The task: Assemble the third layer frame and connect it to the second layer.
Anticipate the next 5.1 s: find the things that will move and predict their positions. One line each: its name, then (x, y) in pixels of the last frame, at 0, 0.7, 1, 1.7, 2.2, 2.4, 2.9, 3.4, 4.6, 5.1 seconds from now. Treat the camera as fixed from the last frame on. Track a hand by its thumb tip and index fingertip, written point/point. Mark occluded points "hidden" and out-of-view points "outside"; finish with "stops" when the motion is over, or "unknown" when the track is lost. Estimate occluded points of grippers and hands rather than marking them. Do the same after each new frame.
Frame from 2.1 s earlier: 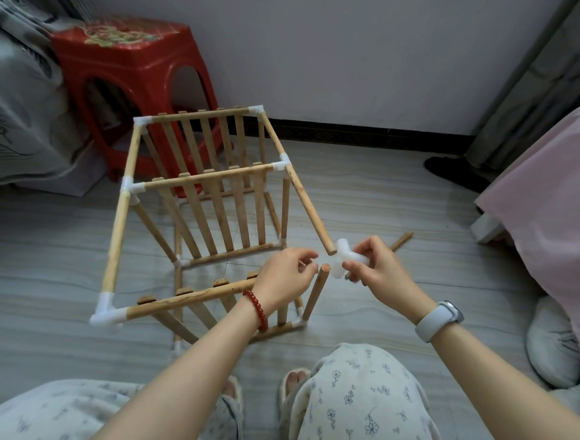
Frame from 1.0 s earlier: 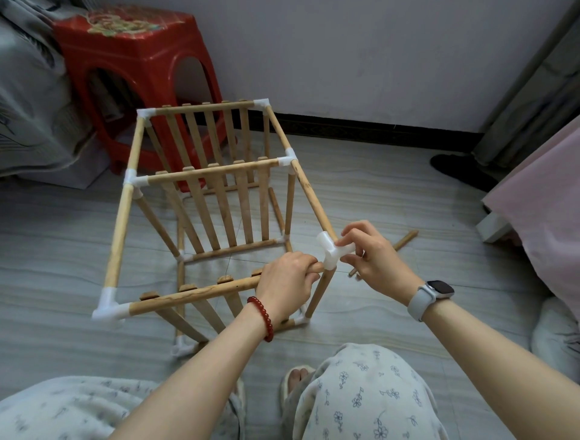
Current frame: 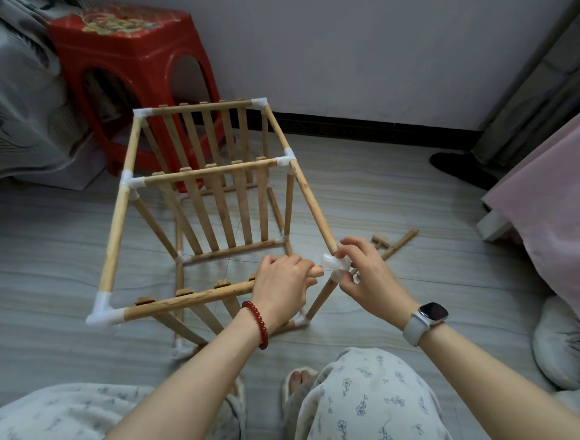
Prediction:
white plastic corner connector: (336, 265) (336, 265) (334, 265) (327, 263) (328, 266) (328, 277) (330, 270) (322, 268) stops
left hand: (317, 269)/(317, 262) (314, 273)/(315, 263) (315, 272)/(317, 263) (313, 273)/(314, 265) (314, 273)/(314, 264) (314, 272)/(316, 261) (314, 275)/(316, 266) (306, 278)/(309, 270) (323, 272)/(311, 288) (320, 269)/(312, 283)
right hand: (339, 271)/(336, 256) (330, 275)/(327, 243) (337, 268)/(325, 240) (331, 271)/(318, 242) (333, 270)/(314, 253) (332, 283)/(317, 256) (331, 281)/(327, 270) (320, 274)/(318, 266) (319, 247)/(314, 257) (324, 245)/(312, 256)

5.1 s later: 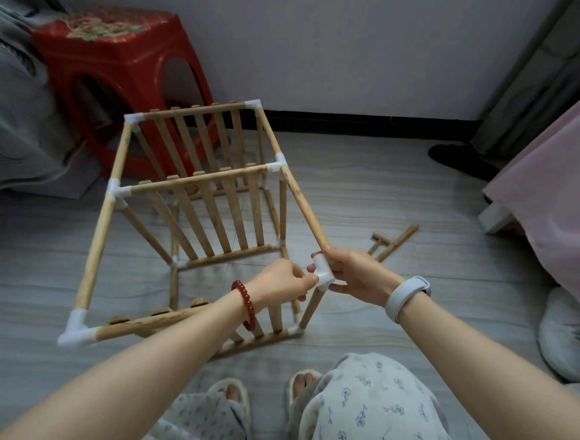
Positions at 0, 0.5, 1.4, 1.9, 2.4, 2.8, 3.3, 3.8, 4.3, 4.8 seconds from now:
wooden slatted rack frame: (208, 223) (205, 221) (197, 224) (190, 226) (179, 225) (184, 227) (198, 225) (205, 226) stops
white plastic corner connector: (323, 272) (325, 275) (305, 298) (308, 299) (308, 303) (328, 299) (314, 295) (318, 284) (310, 288) (314, 285)
left hand: (317, 272)/(310, 285) (325, 272)/(319, 284) (296, 288)/(299, 280) (293, 285)/(281, 288) (280, 284)/(276, 294) (286, 295)/(284, 299) (326, 237)/(325, 253) (324, 219)/(324, 234) (322, 236)/(318, 248) (327, 240)/(322, 252)
right hand: (321, 248)/(309, 258) (321, 235)/(311, 247) (300, 272)/(305, 290) (296, 297)/(305, 299) (310, 300)/(312, 310) (314, 299)/(314, 310) (308, 281)/(306, 295) (318, 262)/(318, 287) (311, 268)/(309, 289) (315, 263)/(313, 285)

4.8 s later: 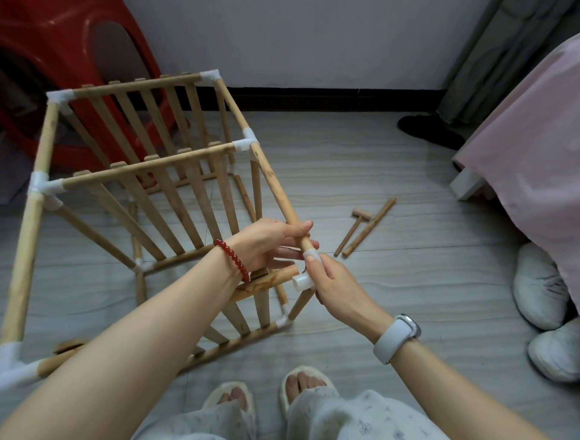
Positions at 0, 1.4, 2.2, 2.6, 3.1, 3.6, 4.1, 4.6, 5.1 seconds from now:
wooden slatted rack frame: (169, 222) (187, 217) (176, 220) (160, 217) (157, 222) (156, 228) (167, 228) (240, 175) (266, 166)
white plastic corner connector: (306, 274) (308, 257) (300, 269) (304, 270) (295, 271) (296, 261) (368, 130) stops
left hand: (315, 222)/(310, 235) (314, 253)/(304, 269) (306, 259)/(287, 271) (267, 307)/(237, 290) (271, 296)/(239, 284) (254, 290)/(226, 279) (271, 276)/(242, 267) (351, 168)/(335, 166) (355, 154)/(343, 144)
right hand: (304, 249)/(305, 275) (310, 236)/(316, 257) (307, 242)/(293, 269) (296, 215)/(276, 234) (281, 219)/(274, 225) (285, 222)/(277, 240) (323, 238)/(304, 240) (375, 255)/(366, 245) (352, 281)/(352, 272)

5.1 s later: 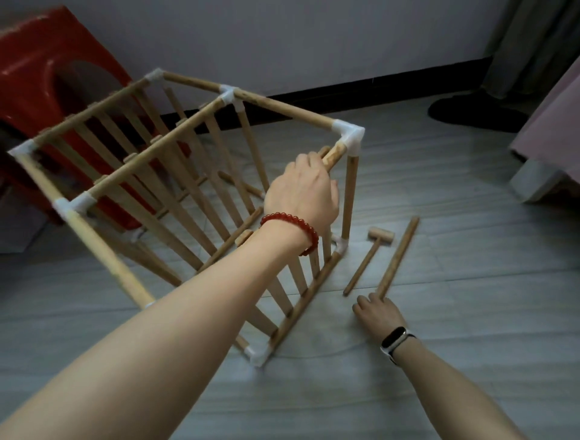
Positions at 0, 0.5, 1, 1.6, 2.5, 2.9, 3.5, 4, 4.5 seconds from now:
wooden slatted rack frame: (204, 204) (158, 219) (141, 225) (150, 225) hidden hidden hidden hidden hidden
wooden rod: (398, 258) (326, 317) (254, 371) (223, 379) outside hidden hidden hidden hidden
left hand: (331, 171)/(316, 157) (186, 322)/(207, 274) (197, 334)/(198, 293) (203, 335)/(201, 295) unknown
right hand: (368, 331)/(366, 319) (337, 303)/(329, 289) (301, 332)/(283, 330) (249, 344)/(229, 335) unknown

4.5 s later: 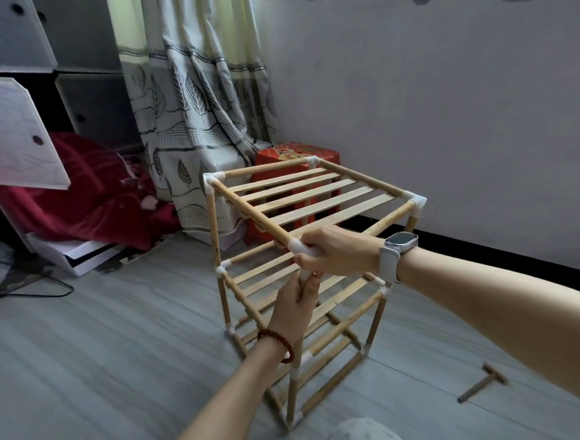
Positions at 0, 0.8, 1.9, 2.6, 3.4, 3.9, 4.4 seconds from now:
wooden slatted rack frame: (306, 281) (318, 283) (329, 273) (332, 268) (328, 272) (319, 274) (319, 275)
white plastic corner connector: (300, 248) (316, 238) (317, 235) (318, 234) (316, 241) (320, 240) (324, 240)
wooden rod: (300, 327) (342, 309) stops
left hand: (321, 273)/(317, 288) (325, 243)/(329, 214) (330, 232)/(330, 223) (330, 237)/(332, 222) (299, 238)/(305, 225) (300, 244)/(303, 219) (304, 231)/(305, 229)
right hand: (291, 251)/(308, 259) (331, 234)/(325, 199) (332, 244)/(332, 244) (333, 246)/(338, 242) (303, 245)/(320, 240) (308, 239)/(325, 245) (327, 238)/(329, 236)

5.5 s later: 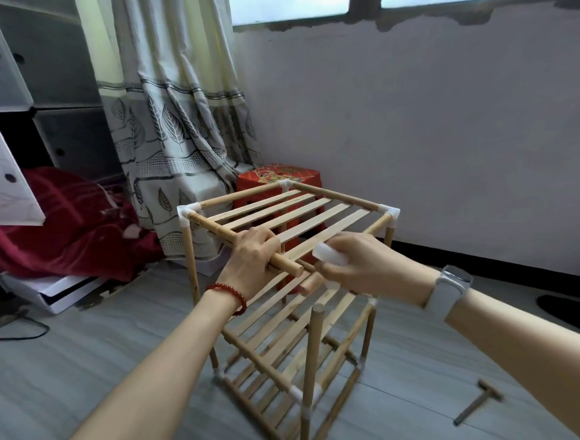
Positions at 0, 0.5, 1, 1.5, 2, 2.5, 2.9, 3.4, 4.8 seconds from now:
wooden slatted rack frame: (285, 308) (294, 312) (298, 315) (304, 318) (307, 317) (309, 318) (308, 317) (313, 317) (292, 328)
white plastic corner connector: (329, 259) (340, 264) (308, 265) (341, 297) (358, 291) (351, 294) (358, 296) (332, 295) (214, 303)
left hand: (277, 265)/(273, 261) (316, 285)/(315, 232) (316, 267)/(314, 240) (355, 305)/(342, 286) (371, 300)/(356, 283) (368, 295)/(355, 278) (379, 303)/(361, 276) (344, 304)/(336, 279) (216, 300)/(214, 281)
right hand: (307, 266)/(322, 271) (338, 265)/(338, 248) (340, 288)/(316, 271) (345, 269)/(328, 265) (358, 263)/(341, 259) (360, 264)/(349, 257) (362, 265)/(352, 257) (350, 271)/(342, 262) (241, 290)/(230, 269)

